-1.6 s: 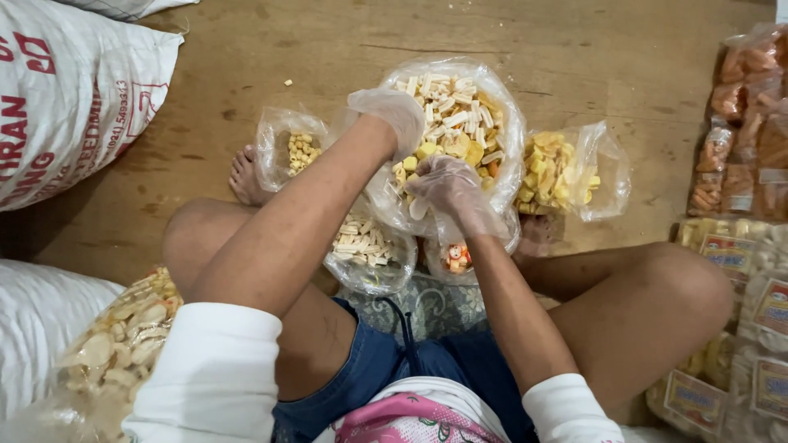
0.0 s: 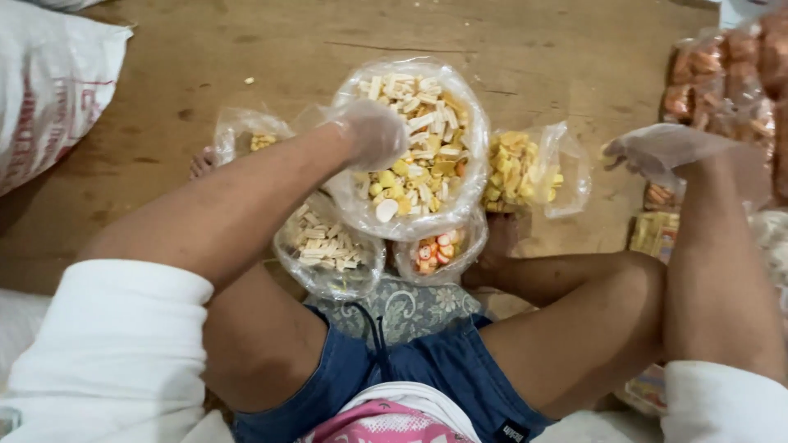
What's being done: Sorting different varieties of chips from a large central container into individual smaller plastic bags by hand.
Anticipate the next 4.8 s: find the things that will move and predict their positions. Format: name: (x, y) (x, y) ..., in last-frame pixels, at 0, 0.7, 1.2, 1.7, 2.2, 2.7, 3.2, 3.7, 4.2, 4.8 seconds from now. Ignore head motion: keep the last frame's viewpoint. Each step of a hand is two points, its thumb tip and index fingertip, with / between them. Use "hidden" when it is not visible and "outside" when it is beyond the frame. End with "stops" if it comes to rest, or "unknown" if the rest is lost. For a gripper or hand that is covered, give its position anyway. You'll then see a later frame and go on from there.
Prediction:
left hand: (386, 137)/(373, 143) (390, 153)/(375, 159) (475, 105)/(469, 109) (374, 142)/(370, 149) (361, 156)/(349, 173) (351, 141)/(344, 150) (368, 146)/(364, 161) (379, 145)/(370, 162) (379, 132)/(368, 144) (344, 129)/(339, 130)
right hand: (620, 152)/(609, 157) (549, 126)/(548, 124) (460, 115)/(469, 111) (575, 133)/(575, 130) (592, 147)/(586, 131) (524, 136)/(522, 119) (411, 196)/(412, 185) (414, 186)/(409, 185) (400, 168)/(409, 172) (431, 118)/(426, 125)

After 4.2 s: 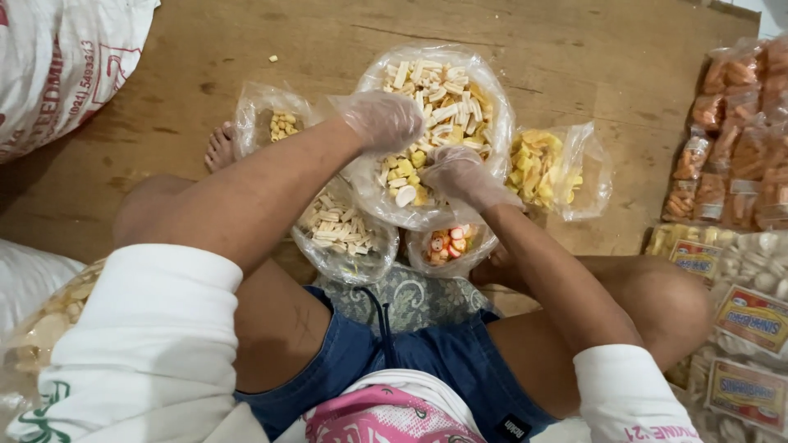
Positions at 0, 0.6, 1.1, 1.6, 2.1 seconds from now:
pale stick-shaped chip: hidden (454, 119) (524, 72) (430, 57) hidden
left hand: (407, 126)/(394, 138) (376, 122)/(371, 122) (301, 106)/(292, 91) (444, 81)/(412, 80) (339, 95)/(320, 104)
right hand: (424, 164)/(433, 169) (464, 117)/(457, 124) (516, 91)/(514, 74) (440, 66)/(440, 57) (437, 43)/(442, 50)

